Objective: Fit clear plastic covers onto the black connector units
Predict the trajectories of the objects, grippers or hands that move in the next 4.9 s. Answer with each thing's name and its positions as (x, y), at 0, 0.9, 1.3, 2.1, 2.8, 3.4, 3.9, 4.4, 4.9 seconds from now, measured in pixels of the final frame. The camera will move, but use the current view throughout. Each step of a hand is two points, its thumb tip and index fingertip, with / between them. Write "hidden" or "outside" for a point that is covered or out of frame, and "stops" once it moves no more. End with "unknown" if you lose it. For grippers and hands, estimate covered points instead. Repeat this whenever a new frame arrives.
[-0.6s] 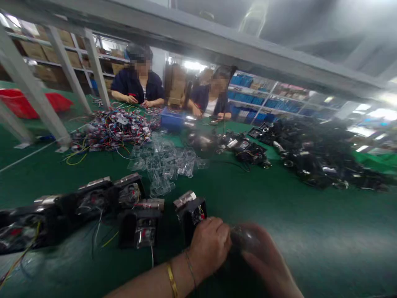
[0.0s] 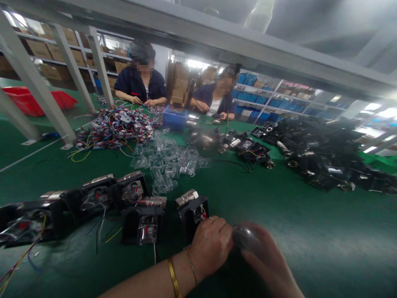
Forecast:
clear plastic cover: (244, 238) (244, 240) (244, 240) (244, 240) (238, 240) (230, 243) (213, 239) (208, 242) (207, 242)
left hand: (230, 232)/(230, 239) (228, 234)/(229, 239) (226, 233)/(227, 238) (227, 234)/(228, 237) (222, 236)/(226, 235) (224, 267)/(238, 258) (218, 254)/(222, 234) (210, 251)/(220, 237) (204, 255)/(218, 241)
right hand: (244, 248)/(246, 228) (244, 250)/(244, 228) (243, 251)/(243, 229) (242, 251)/(240, 228) (237, 250)/(236, 228) (225, 256)/(224, 230) (227, 255)/(215, 230) (215, 249)/(214, 252) (212, 253)/(213, 262)

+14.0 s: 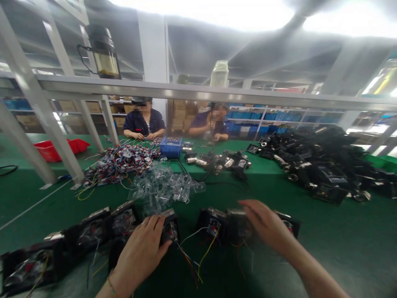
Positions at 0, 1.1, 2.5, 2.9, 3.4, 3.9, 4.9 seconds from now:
black connector unit with wires: (212, 224) (209, 245) (210, 243) (210, 243) (210, 242) (209, 243) (204, 242)
left hand: (165, 238)/(165, 218) (194, 252)/(203, 251) (205, 254)/(210, 254) (203, 254)/(208, 254) (201, 254)/(207, 255) (198, 258)/(204, 259) (194, 256)/(199, 258)
right hand: (247, 207)/(239, 203) (230, 261)/(224, 260) (225, 255)/(218, 254) (226, 253)/(218, 252) (224, 251)/(215, 249) (225, 252)/(212, 250) (217, 265)/(213, 259)

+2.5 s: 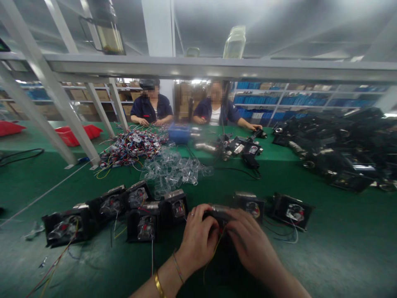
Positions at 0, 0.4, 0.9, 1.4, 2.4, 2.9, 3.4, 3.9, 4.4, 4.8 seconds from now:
black connector unit with wires: (217, 220) (218, 220) (218, 220) (216, 221) (211, 220) (210, 220) (210, 219) (210, 220) stops
left hand: (213, 229)/(218, 229) (211, 228)/(216, 229) (209, 229)/(215, 230) (206, 231)/(212, 232) (202, 229)/(207, 231) (199, 223)/(207, 217) (201, 227)/(206, 224) (201, 239)/(205, 245) (220, 252)/(222, 246) (206, 228)/(213, 213)
right hand: (232, 230)/(225, 229) (234, 229)/(225, 228) (232, 227)/(223, 225) (233, 227)/(220, 226) (224, 239)/(221, 233) (226, 234)/(221, 233) (226, 240)/(222, 237) (222, 238)/(216, 240) (213, 235)/(214, 244) (223, 244)/(220, 255)

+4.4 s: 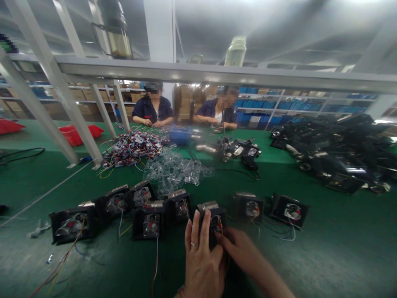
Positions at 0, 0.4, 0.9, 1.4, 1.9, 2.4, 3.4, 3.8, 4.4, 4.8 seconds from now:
left hand: (223, 248)/(225, 243) (209, 225)/(216, 211) (203, 233)/(212, 215) (212, 241)/(212, 215) (214, 251)/(213, 215) (244, 266)/(259, 251) (243, 259)/(243, 259) (242, 258)/(244, 260) (242, 257)/(246, 261) (241, 255)/(246, 260)
right hand: (216, 233)/(216, 242) (225, 241)/(222, 252) (230, 240)/(228, 254) (230, 231)/(227, 250) (231, 253)/(229, 268) (244, 263)/(238, 266) (254, 258)/(252, 273) (257, 259)/(263, 281) (262, 264)/(266, 289) (276, 259)/(280, 285)

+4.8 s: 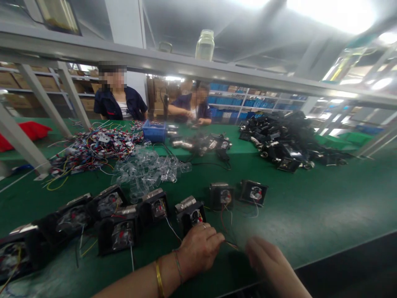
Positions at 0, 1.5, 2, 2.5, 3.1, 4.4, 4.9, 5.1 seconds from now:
clear plastic cover: hidden (170, 163) (184, 164) (200, 166) (253, 239) (236, 246) stops
right hand: (244, 237)/(248, 256) (170, 165)/(171, 163) (193, 170)/(184, 158) (202, 170)/(197, 154) (252, 242)/(251, 224) (246, 243)/(233, 232) (249, 235)/(231, 234) (248, 233)/(230, 232)

